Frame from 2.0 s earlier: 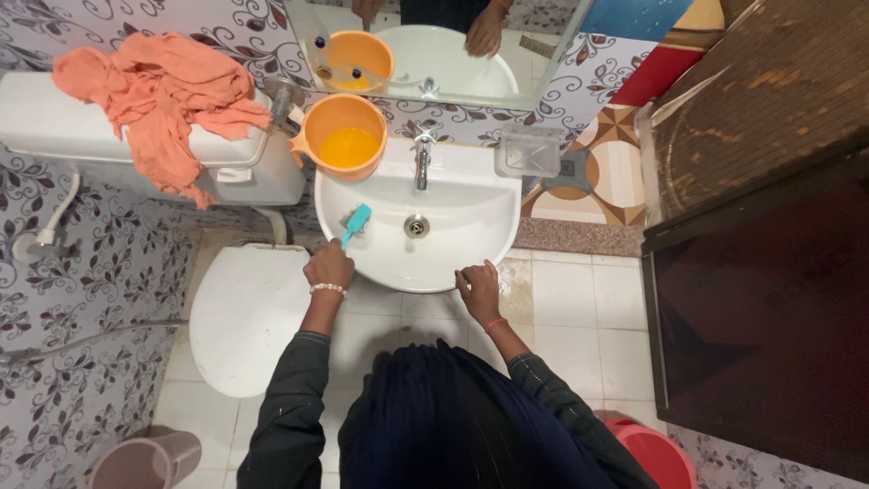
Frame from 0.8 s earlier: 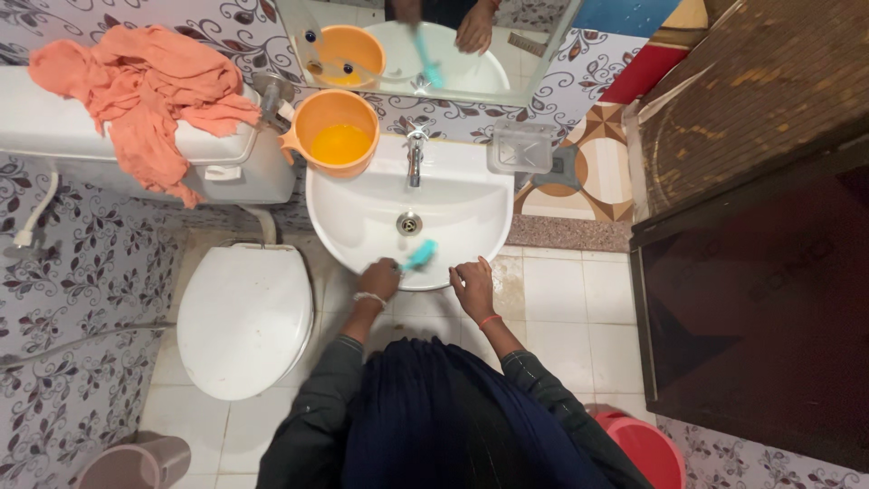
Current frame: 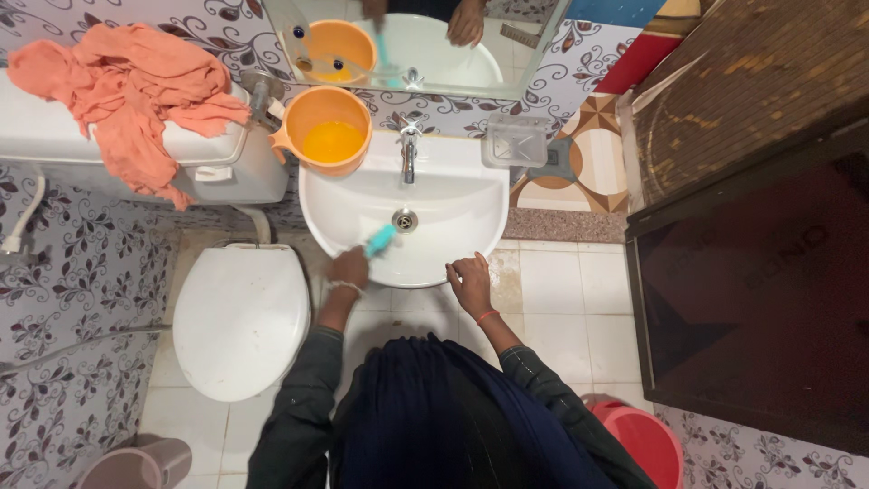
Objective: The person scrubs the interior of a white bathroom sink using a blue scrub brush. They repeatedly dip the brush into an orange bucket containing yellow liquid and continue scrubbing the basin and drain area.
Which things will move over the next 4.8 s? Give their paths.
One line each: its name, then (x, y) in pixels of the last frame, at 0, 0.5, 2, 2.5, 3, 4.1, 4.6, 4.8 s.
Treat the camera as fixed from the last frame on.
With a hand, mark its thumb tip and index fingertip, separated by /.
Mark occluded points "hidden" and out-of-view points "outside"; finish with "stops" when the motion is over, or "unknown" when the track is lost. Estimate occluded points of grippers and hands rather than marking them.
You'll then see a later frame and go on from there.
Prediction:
turquoise scrub brush: (372, 247) (431, 260) (436, 256) (372, 247) (352, 238) (424, 260) (340, 226) (401, 253)
left hand: (363, 256)/(364, 254) (409, 275)/(407, 271) (422, 272)/(418, 267) (365, 257)/(360, 252) (351, 253)/(349, 249) (407, 271)/(407, 265) (337, 247)/(335, 246) (388, 261)/(387, 259)

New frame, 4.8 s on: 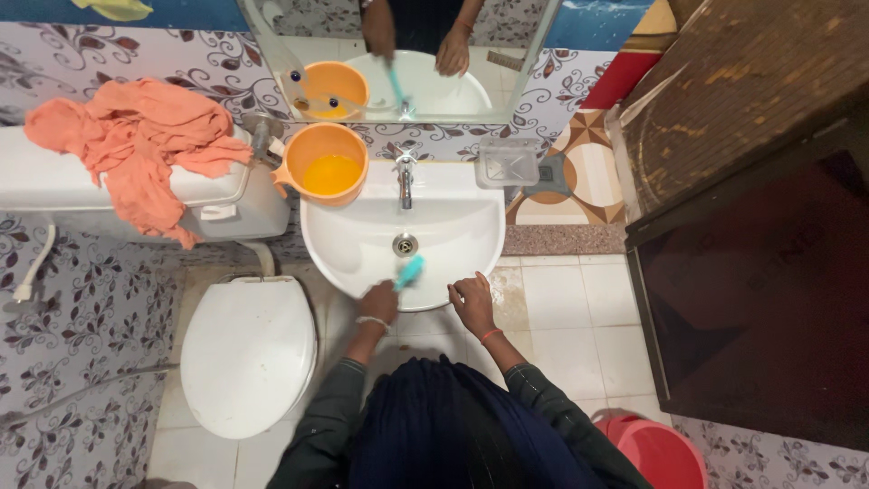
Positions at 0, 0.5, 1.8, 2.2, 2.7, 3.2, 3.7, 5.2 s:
turquoise scrub brush: (403, 280) (349, 252) (416, 280) (392, 275) (350, 258) (431, 281) (387, 274) (432, 285)
left hand: (391, 288)/(390, 286) (350, 273)/(345, 270) (407, 290)/(404, 286) (379, 284)/(380, 282) (349, 275)/(345, 275) (415, 297)/(413, 290) (380, 285)/(377, 281) (415, 298)/(412, 292)

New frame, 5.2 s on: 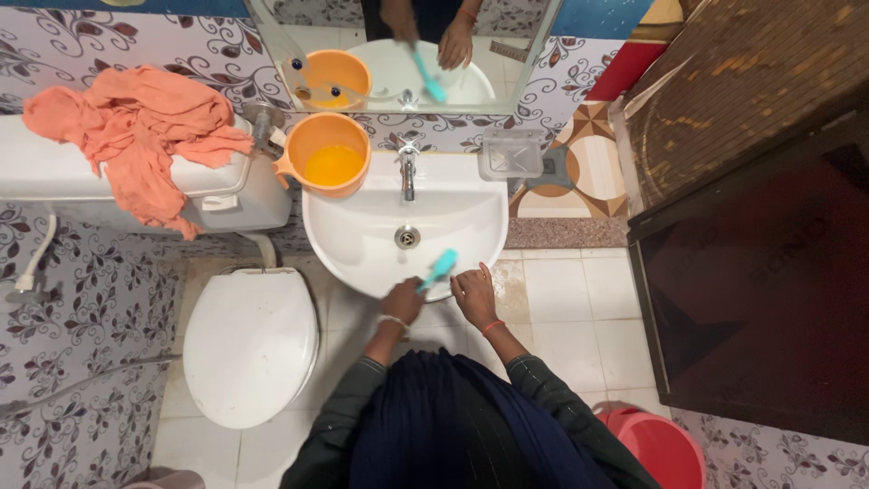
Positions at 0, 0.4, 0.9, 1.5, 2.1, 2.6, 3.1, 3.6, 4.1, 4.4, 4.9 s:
turquoise scrub brush: (434, 276) (346, 245) (409, 271) (434, 275) (411, 276) (341, 248) (366, 267) (424, 276) (356, 247) (435, 263) (389, 254)
left hand: (417, 289)/(415, 283) (343, 265)/(338, 265) (395, 280)/(393, 276) (416, 293)/(412, 286) (395, 288)/(396, 286) (339, 270)/(336, 268) (359, 278)/(361, 274) (412, 294)/(408, 288) (357, 264)/(355, 267) (422, 279)/(420, 274) (390, 266)/(385, 263)

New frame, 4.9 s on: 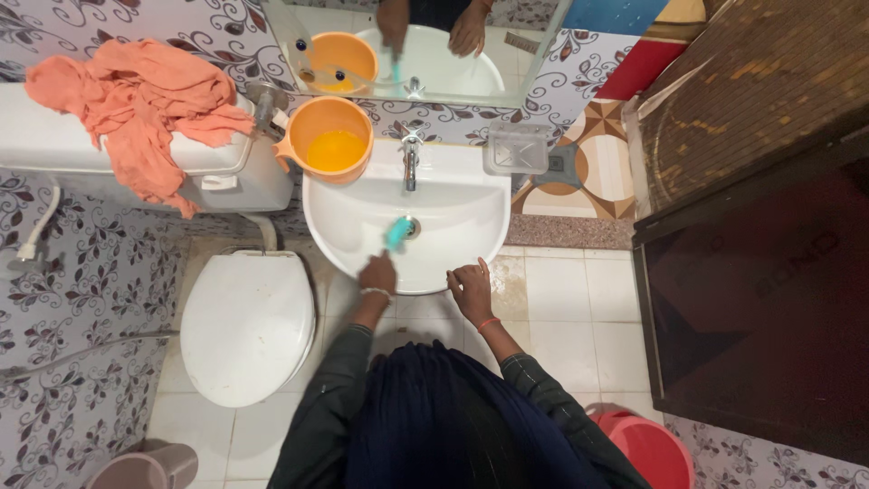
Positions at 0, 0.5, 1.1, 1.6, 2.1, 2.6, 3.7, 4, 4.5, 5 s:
turquoise scrub brush: (391, 243) (372, 231) (412, 253) (410, 260) (338, 200) (335, 150) (459, 184) (475, 219) (423, 233) (395, 234)
left hand: (392, 256)/(387, 252) (369, 245)/(367, 244) (403, 260)/(403, 263) (396, 267)/(396, 263) (330, 238)/(320, 221) (332, 161)/(327, 160) (445, 214)/(440, 199) (452, 249)/(452, 236) (430, 250)/(423, 245) (398, 249)/(395, 250)

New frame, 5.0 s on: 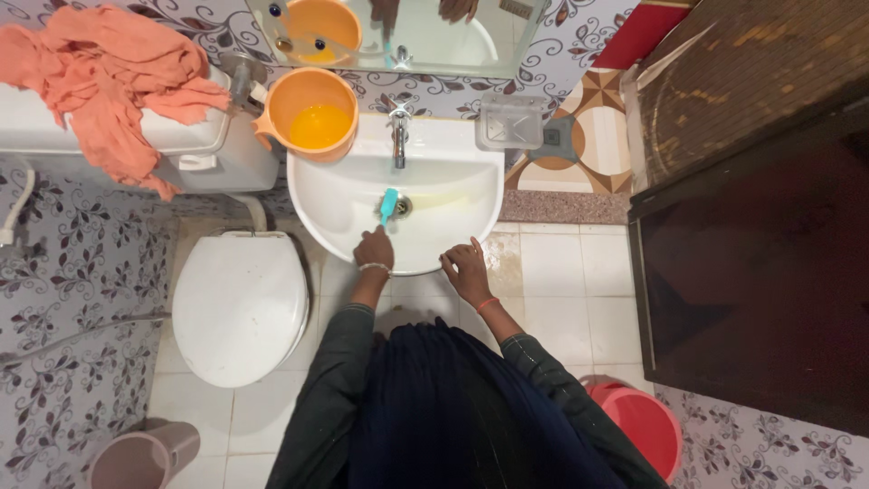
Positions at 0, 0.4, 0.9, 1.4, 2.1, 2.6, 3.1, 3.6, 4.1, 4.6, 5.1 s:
turquoise scrub brush: (384, 215) (437, 226) (420, 239) (402, 237) (427, 212) (413, 207) (408, 205) (432, 217) (466, 201) (449, 210) (425, 210)
left hand: (387, 230)/(385, 230) (434, 251)/(429, 234) (411, 254)/(406, 245) (397, 257)/(393, 248) (424, 240)/(419, 230) (415, 233)/(408, 223) (411, 231)/(402, 223) (427, 238)/(421, 228) (454, 233)/(448, 219) (444, 239)/(437, 225) (424, 237)/(418, 223)

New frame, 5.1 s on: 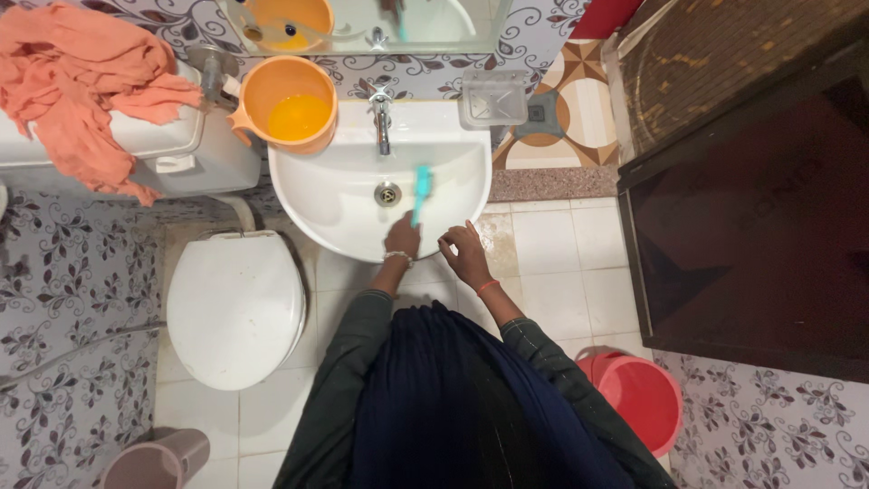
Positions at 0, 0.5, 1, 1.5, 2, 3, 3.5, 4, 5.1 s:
turquoise scrub brush: (420, 196) (397, 201) (373, 216) (354, 208) (441, 188) (446, 188) (412, 194) (397, 197) (404, 199)
left hand: (421, 222)/(413, 210) (404, 227)/(397, 216) (374, 237)/(372, 236) (363, 232)/(359, 228) (433, 222)/(427, 209) (449, 214)/(439, 204) (421, 225)/(412, 213) (409, 227)/(399, 216) (412, 229)/(405, 212)

